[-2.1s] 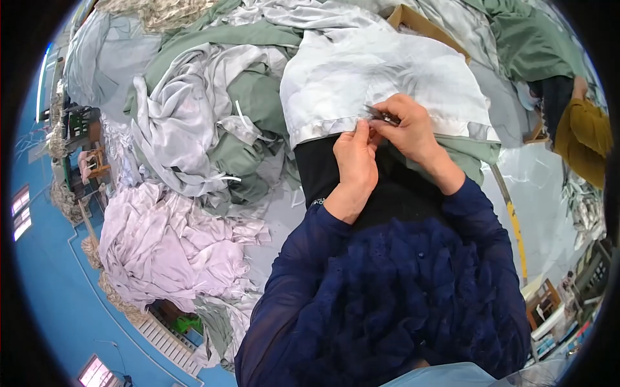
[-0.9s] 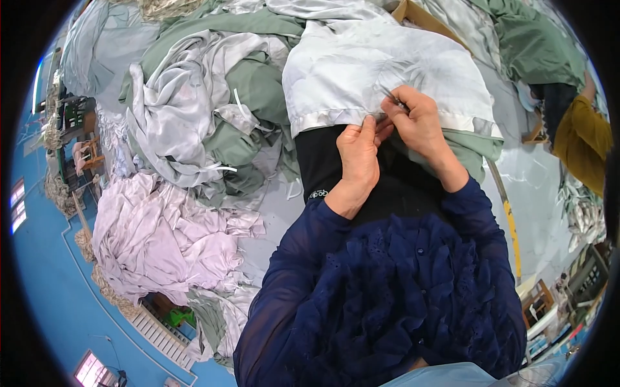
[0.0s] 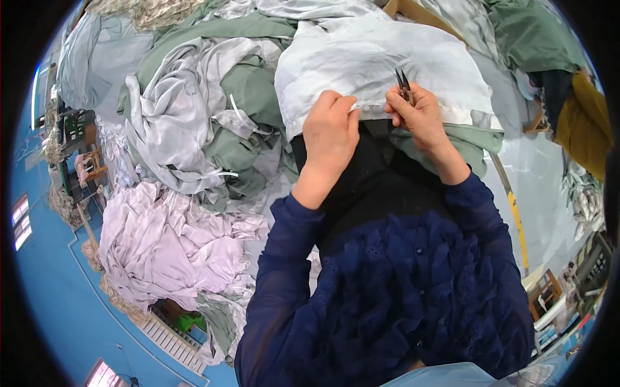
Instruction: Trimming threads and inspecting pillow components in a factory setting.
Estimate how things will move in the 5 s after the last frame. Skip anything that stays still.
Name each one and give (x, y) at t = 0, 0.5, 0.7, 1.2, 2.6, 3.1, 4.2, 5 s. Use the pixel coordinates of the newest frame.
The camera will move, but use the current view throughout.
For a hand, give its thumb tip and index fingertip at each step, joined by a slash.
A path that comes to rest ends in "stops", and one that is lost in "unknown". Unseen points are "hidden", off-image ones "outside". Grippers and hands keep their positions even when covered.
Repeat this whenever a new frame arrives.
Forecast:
green and white fabric cover: (380, 73) (389, 74) (391, 72) (390, 74) (386, 74) (386, 74) (409, 79) (413, 294)
black thread snips: (404, 87) (404, 88) (396, 105) (365, 121) (389, 128) (408, 126) (494, 130) (589, 254)
left hand: (355, 112)/(352, 108) (361, 104)/(354, 104) (353, 98)/(348, 103) (341, 119)/(341, 124) (348, 134)/(350, 137) (371, 131)/(371, 133) (261, 111)/(262, 105) (263, 376)/(265, 372)
right hand: (390, 95)/(389, 97) (390, 94)/(389, 96) (381, 105)/(381, 98) (375, 129)/(372, 113) (372, 137)/(370, 112) (397, 124)/(396, 119) (494, 138)/(492, 114) (582, 246)/(581, 238)

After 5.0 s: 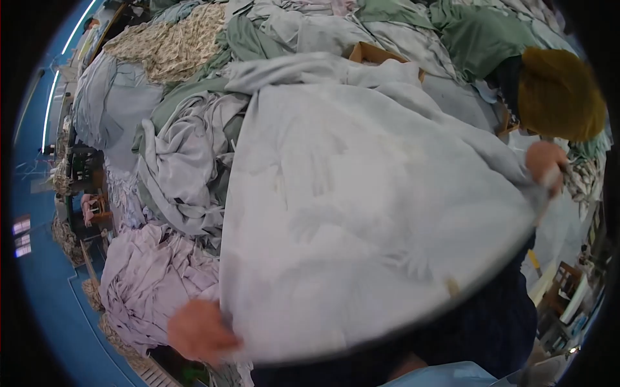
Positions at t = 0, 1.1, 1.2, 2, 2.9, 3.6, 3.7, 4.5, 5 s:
green and white fabric cover: (358, 208) (346, 131) (346, 131) (351, 126) (348, 116) (348, 115) (347, 116) (341, 117) (330, 125)
black thread snips: (563, 169) (456, 104) (456, 103) (467, 104) (341, 133) (334, 132) (334, 132) (348, 127) (429, 139)
left hand: (239, 334)/(241, 324) (268, 132)/(266, 143) (269, 132)/(268, 143) (282, 131)/(282, 132) (319, 134)/(323, 133) (322, 135)/(326, 135) (322, 135)/(326, 135) (313, 152)/(312, 147) (261, 164)/(250, 157)
right hand: (552, 168)/(546, 161) (443, 98)/(443, 101) (444, 98)/(444, 101) (456, 98)/(464, 106) (341, 139)/(337, 125) (338, 136)/(335, 126) (338, 137)/(335, 126) (337, 138)/(340, 133) (419, 132)/(414, 127)

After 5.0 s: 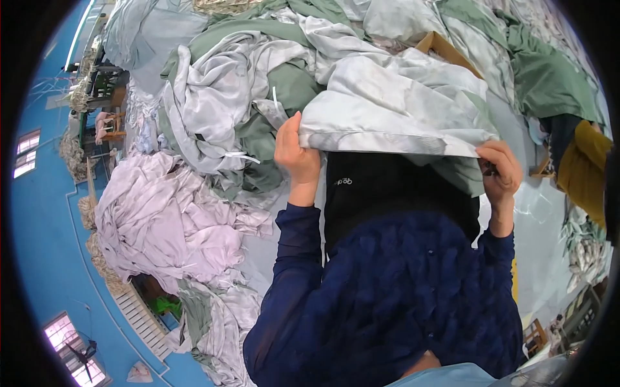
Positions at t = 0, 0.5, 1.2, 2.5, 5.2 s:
green and white fabric cover: (397, 111) (401, 127) (408, 132) (402, 107) (436, 134)
black thread snips: (488, 167) (492, 174) (487, 176) (472, 155) hidden
left hand: (308, 126)/(298, 116) (312, 164)/(312, 152) (310, 178)/(313, 167) (362, 132)/(362, 138) (293, 51)/(291, 50)
right hand: (481, 155)/(480, 150) (484, 163)/(485, 159) (481, 167)/(481, 161) (451, 150)/(461, 118) unknown

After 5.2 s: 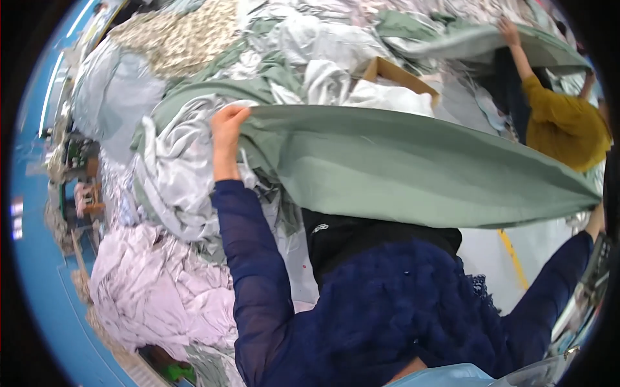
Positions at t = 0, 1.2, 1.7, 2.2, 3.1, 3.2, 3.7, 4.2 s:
green and white fabric cover: (397, 160) (426, 168) (352, 238) (373, 158) (397, 161) (405, 157) (385, 151) (379, 152)
black thread snips: hidden hidden hidden (438, 110) (481, 121) (493, 127) (445, 190) (438, 162)
left hand: (248, 113)/(247, 113) (383, 162)/(393, 123) (272, 192)/(278, 183) (284, 214)/(285, 213) (413, 141)/(409, 133) (401, 139)/(402, 135) (353, 181)/(358, 181) (347, 178)/(350, 179)

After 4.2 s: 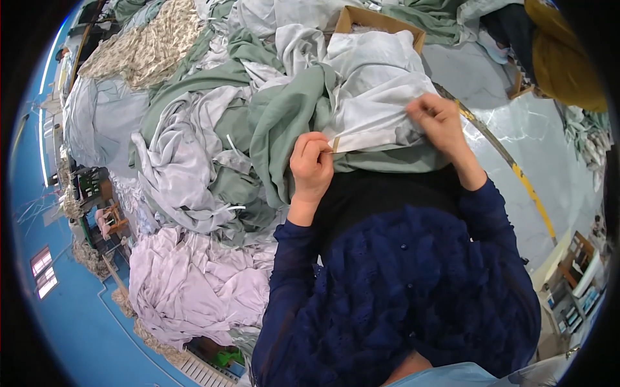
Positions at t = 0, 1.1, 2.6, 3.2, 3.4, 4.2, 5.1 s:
green and white fabric cover: (354, 111) (364, 110) (361, 126) (356, 113) (352, 115) (335, 128) (328, 136)
black thread snips: (427, 110) (479, 118) (463, 139) (465, 135) (450, 130) (445, 123) (473, 107)
left hand: (324, 146)/(326, 148) (420, 150)/(419, 137) (276, 163)/(275, 159) (431, 130)/(429, 126) (411, 116)/(411, 116) (206, 157)/(210, 152) (145, 202)/(152, 192)
right hand: (411, 110)/(412, 106) (463, 118)/(461, 112) (447, 144)/(447, 132) (442, 142)/(444, 137) (434, 138)/(438, 136) (432, 125)/(435, 125) (465, 109)/(464, 102)

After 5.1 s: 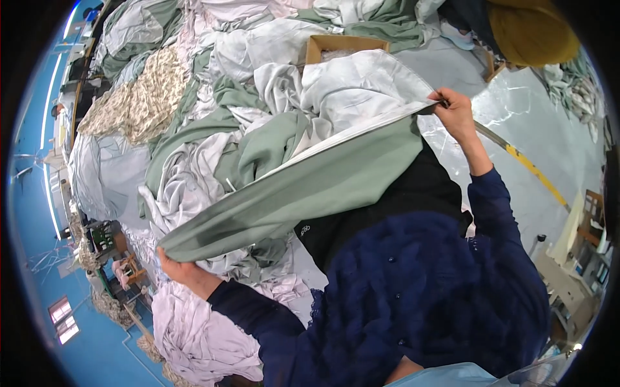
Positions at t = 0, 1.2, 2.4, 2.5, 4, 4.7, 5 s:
green and white fabric cover: (310, 164) (304, 161) (270, 164) (257, 165) (195, 98) stops
black thread snips: (443, 103) (426, 81) (277, 136) (275, 175) (294, 50) hidden hidden
left hand: (159, 247)/(164, 238) (182, 275)/(182, 277) (278, 113)/(284, 100) (278, 121)/(280, 102) (318, 98)/(314, 84) (327, 103)/(325, 92) (329, 104)/(327, 93)
right hand: (436, 107)/(433, 100) (408, 84)/(420, 85) (278, 140)/(282, 130) (270, 191)/(266, 181) (285, 53)/(289, 60) (269, 87)/(276, 87) (273, 92)/(278, 91)

